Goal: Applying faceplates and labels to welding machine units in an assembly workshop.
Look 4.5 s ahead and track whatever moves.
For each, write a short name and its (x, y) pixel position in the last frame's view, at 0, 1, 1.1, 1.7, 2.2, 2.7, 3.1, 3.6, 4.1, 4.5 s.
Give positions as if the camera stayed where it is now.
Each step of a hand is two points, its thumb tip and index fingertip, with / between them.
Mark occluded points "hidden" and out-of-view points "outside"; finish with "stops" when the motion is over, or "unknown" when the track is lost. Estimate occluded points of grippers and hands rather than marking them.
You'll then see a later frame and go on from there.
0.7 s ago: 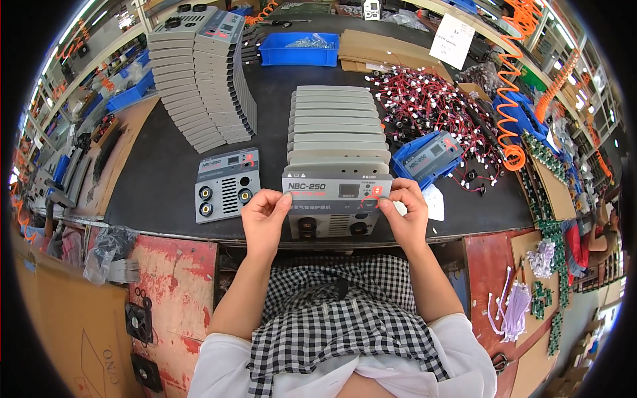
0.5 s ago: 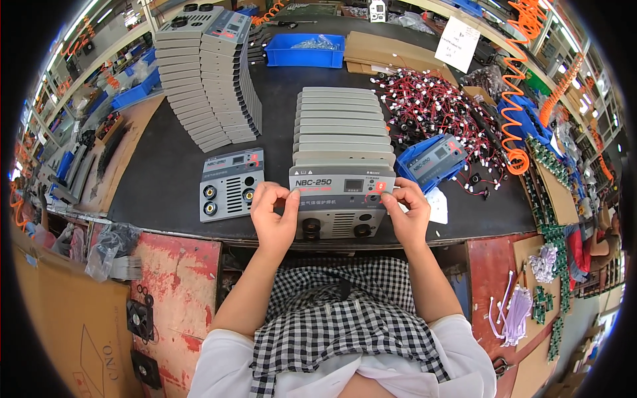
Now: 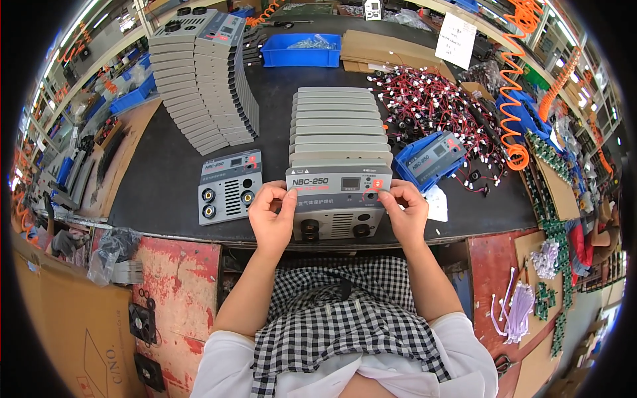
gray welder front panel: (337, 209) (332, 213) (325, 228) (221, 179) (232, 184) stops
gray NBC-250 faceplate label: (338, 189) (328, 196) (318, 215) (215, 149) (232, 162) stops
gray NBC-250 faceplate label: (434, 157) (434, 157) (434, 157) (434, 157) (434, 157) (435, 156) (433, 156) (447, 149) (370, 231) (369, 228)
left hand: (293, 192)/(289, 199) (289, 203)/(285, 198) (281, 216)/(281, 205) (196, 158)/(192, 163) (224, 174)/(210, 157) (297, 200)/(285, 188) (291, 205)/(279, 192) (298, 220)/(294, 205) (361, 307)/(353, 218) (359, 302)/(350, 217)
right hand: (382, 195)/(386, 195) (374, 202)/(389, 209) (369, 218)/(388, 224) (367, 199)/(378, 189) (368, 199)/(380, 189) (434, 155)/(451, 139) (448, 153)/(460, 146) (449, 157)/(456, 160) (341, 265)/(352, 256) (342, 257)/(351, 250)

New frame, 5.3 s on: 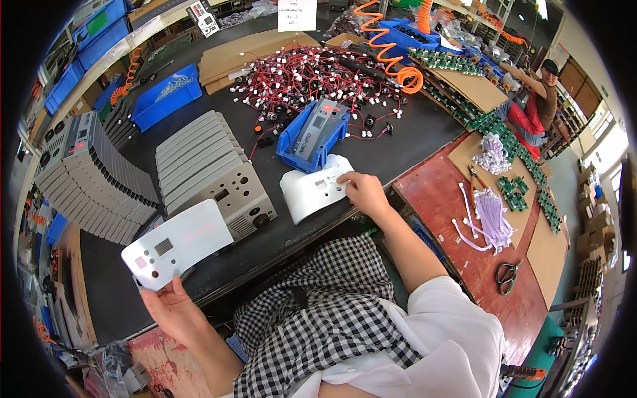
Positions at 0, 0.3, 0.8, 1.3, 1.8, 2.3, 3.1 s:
gray NBC-250 faceplate label: (179, 244) (175, 236) (215, 234) (219, 234) (220, 204) (219, 205) (213, 204)
white label backing paper: (317, 187) (318, 179) (329, 177) stops
left hand: (144, 290)/(148, 273) (146, 309)/(145, 281) (234, 309)/(223, 293) (184, 250)/(180, 245) (199, 229)/(196, 237) (198, 228)/(197, 236) (189, 233)/(183, 247)
right hand: (349, 186)/(340, 182) (350, 172)/(343, 170) (248, 296)/(251, 279) (276, 224)/(280, 219) (267, 184)/(273, 182) (266, 182)/(273, 181) (256, 190)/(269, 189)

